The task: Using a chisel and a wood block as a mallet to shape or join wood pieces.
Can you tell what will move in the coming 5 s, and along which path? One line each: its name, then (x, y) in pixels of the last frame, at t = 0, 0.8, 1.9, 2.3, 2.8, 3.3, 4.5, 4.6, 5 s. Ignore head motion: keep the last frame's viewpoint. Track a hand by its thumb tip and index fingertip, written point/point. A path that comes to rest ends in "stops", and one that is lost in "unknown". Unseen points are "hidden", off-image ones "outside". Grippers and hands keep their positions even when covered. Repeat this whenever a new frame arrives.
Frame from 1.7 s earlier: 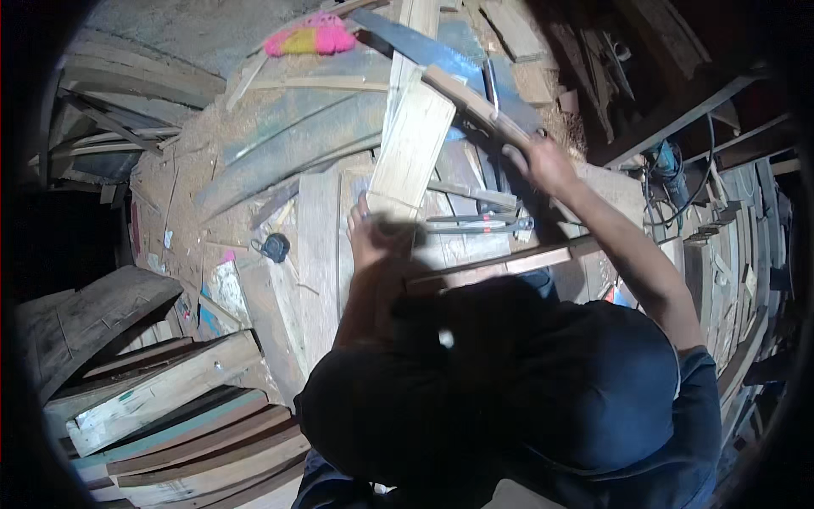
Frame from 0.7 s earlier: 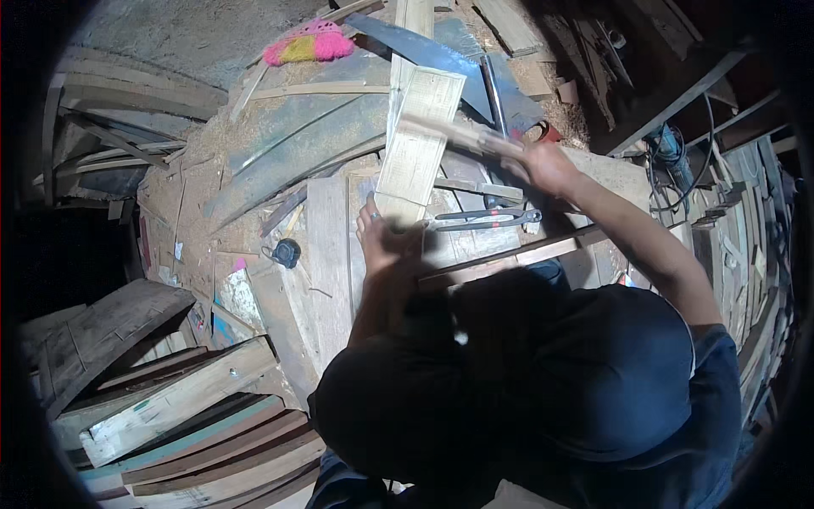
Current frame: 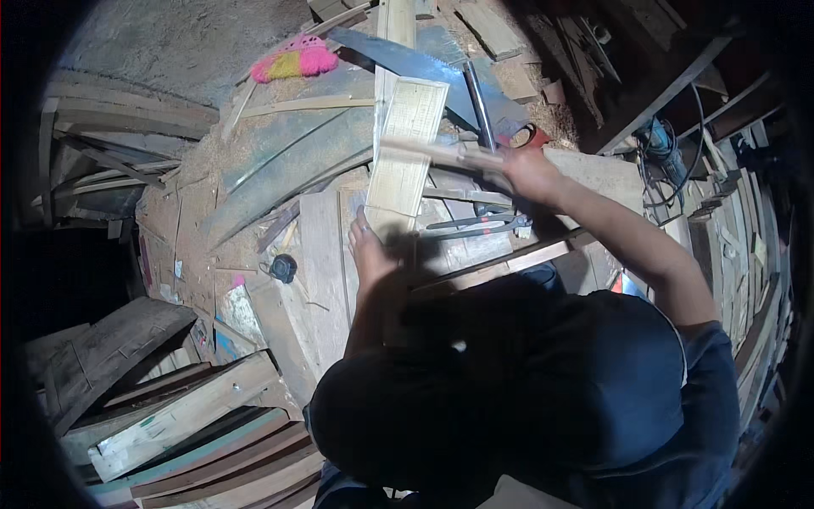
narrow wooden stick: (452, 155) (467, 113) (469, 116) (452, 131) (436, 206) (456, 110) (446, 155) (437, 213) (453, 198)
left hand: (410, 243)/(359, 209) (418, 239)/(366, 209) (414, 239)/(358, 208) (418, 240)/(365, 209) (421, 243)/(379, 212) (415, 239)/(360, 209) stops
right hand: (491, 178)/(472, 158) (489, 162)/(475, 131) (494, 166)/(476, 137) (489, 172)/(469, 149) (485, 194)/(453, 186) (490, 157)/(470, 133) (482, 191)/(459, 166) (485, 210)/(456, 197) (495, 193)/(467, 179)

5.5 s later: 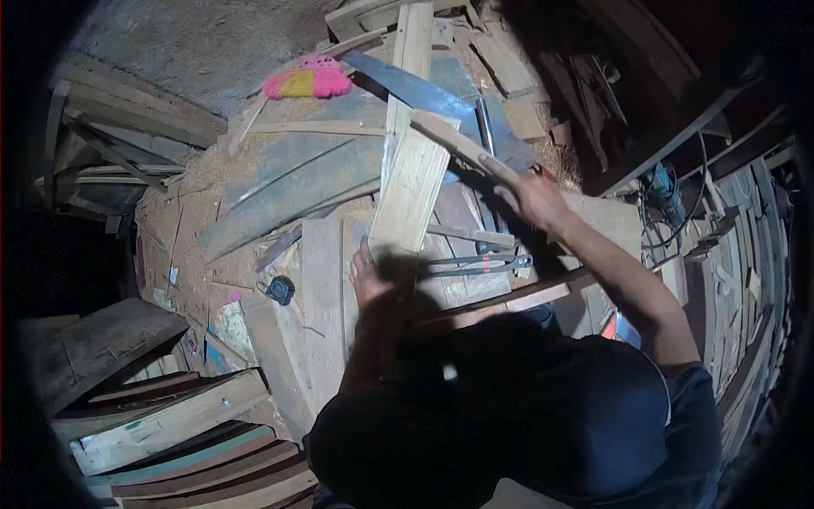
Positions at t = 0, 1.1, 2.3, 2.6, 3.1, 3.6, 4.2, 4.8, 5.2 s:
narrow wooden stick: (471, 151) (473, 165) (454, 243) (451, 239) (462, 160) (456, 143) (459, 191) (449, 222) (446, 246)
right hand: (497, 211)/(481, 181) (505, 213)/(486, 186) (505, 243)/(480, 226) (504, 240)/(481, 219) (500, 193)/(483, 166) (493, 188)/(475, 156) (509, 217)/(486, 193) (499, 240)/(476, 214) (499, 252)/(474, 230)

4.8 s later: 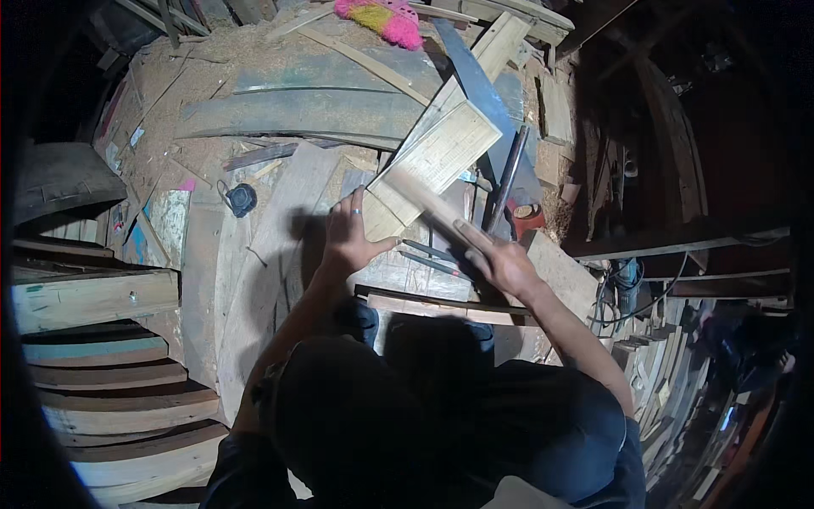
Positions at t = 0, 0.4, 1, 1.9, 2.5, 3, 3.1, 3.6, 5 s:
narrow wooden stick: (441, 211) (427, 232) (492, 158) (437, 227) (460, 177) (433, 217) (496, 157) (438, 195) (495, 161)
left hand: (391, 242)/(359, 185) (395, 242)/(361, 184) (389, 241)/(357, 185) (384, 242)/(351, 183) (379, 245)/(354, 183) (378, 242)/(350, 180) (381, 245)/(352, 180) (375, 245)/(351, 181) (388, 245)/(356, 185)
right hand: (479, 250)/(471, 217) (474, 261)/(462, 230) (499, 217)/(503, 182) (477, 250)/(463, 223) (474, 228)/(469, 196) (476, 238)/(465, 212) (487, 219)/(487, 190) (475, 237)/(467, 209) (488, 210)/(493, 177)

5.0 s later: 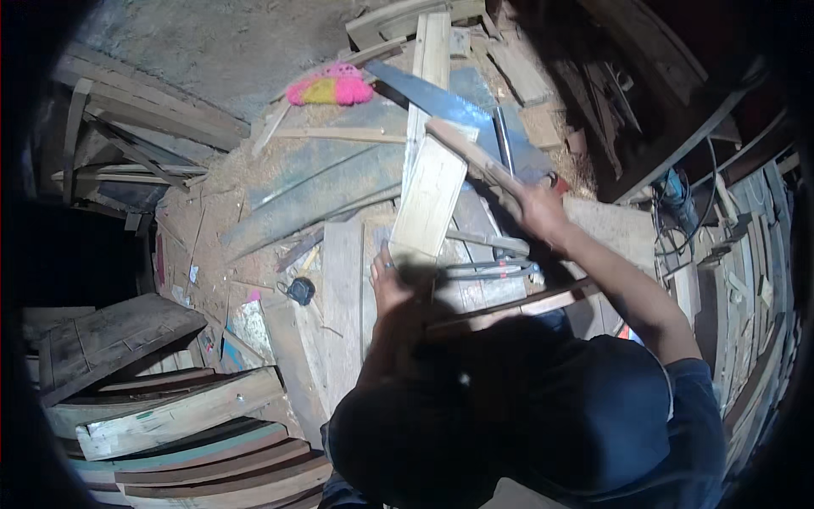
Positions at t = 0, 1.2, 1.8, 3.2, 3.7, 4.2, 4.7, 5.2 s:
narrow wooden stick: (481, 160) (461, 248) (468, 181) (459, 174) (470, 181) (473, 150) (451, 247) (482, 170)
right hand: (500, 206)/(487, 175) (509, 250)/(481, 232) (498, 225)/(486, 198) (502, 215)/(478, 179) (504, 212)/(489, 186) (494, 196)/(480, 162) (495, 247)/(468, 229) (511, 211)/(490, 183)

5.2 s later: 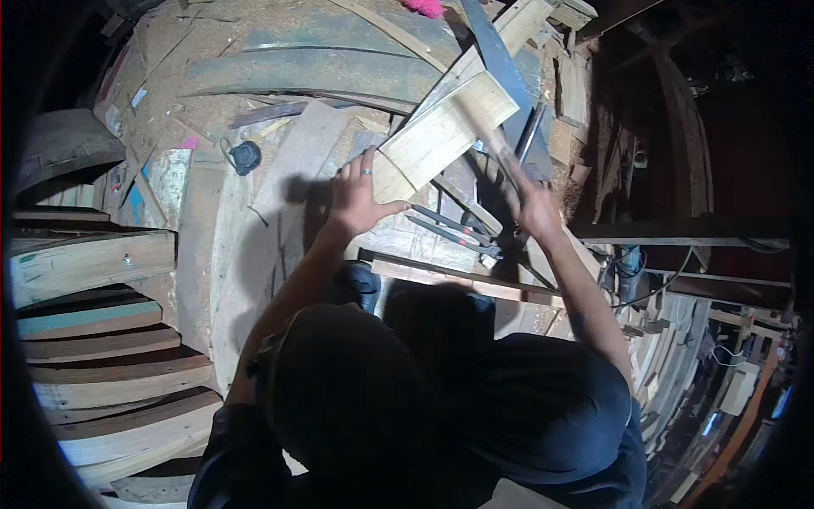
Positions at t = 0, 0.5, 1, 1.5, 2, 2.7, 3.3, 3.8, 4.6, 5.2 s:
narrow wooden stick: (496, 146) (478, 139) (426, 189) (498, 131) (450, 170) (458, 154) (501, 119) (506, 104) (477, 136) (441, 176)
right hand: (497, 195)/(496, 161) (476, 193)/(478, 156) (465, 214)/(454, 181) (490, 190)/(494, 156) (474, 215)/(468, 183) (479, 196)/(472, 164) (486, 171)/(488, 141) (539, 141)/(527, 101) (486, 177)/(498, 165) (475, 192)/(485, 178)

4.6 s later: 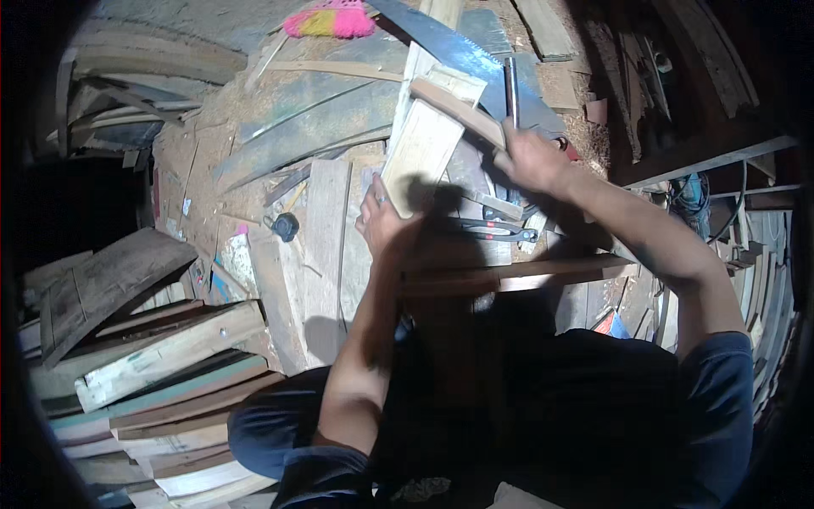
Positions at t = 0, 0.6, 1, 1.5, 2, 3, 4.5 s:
narrow wooden stick: (471, 118) (452, 174) (456, 150) (489, 91) (449, 184) (480, 111) (462, 154)
left hand: (430, 207)/(374, 178) (438, 215)/(381, 186) (435, 207)/(381, 187) (439, 209)/(381, 189) (435, 212)/(383, 181) (431, 221)/(395, 177) (424, 221)/(398, 184)
right hand: (497, 158)/(508, 138) (491, 178)/(499, 157) (491, 167)/(506, 150) (501, 138)/(519, 127) (483, 187)/(493, 161) (496, 158)/(512, 141) (495, 184)/(507, 163)

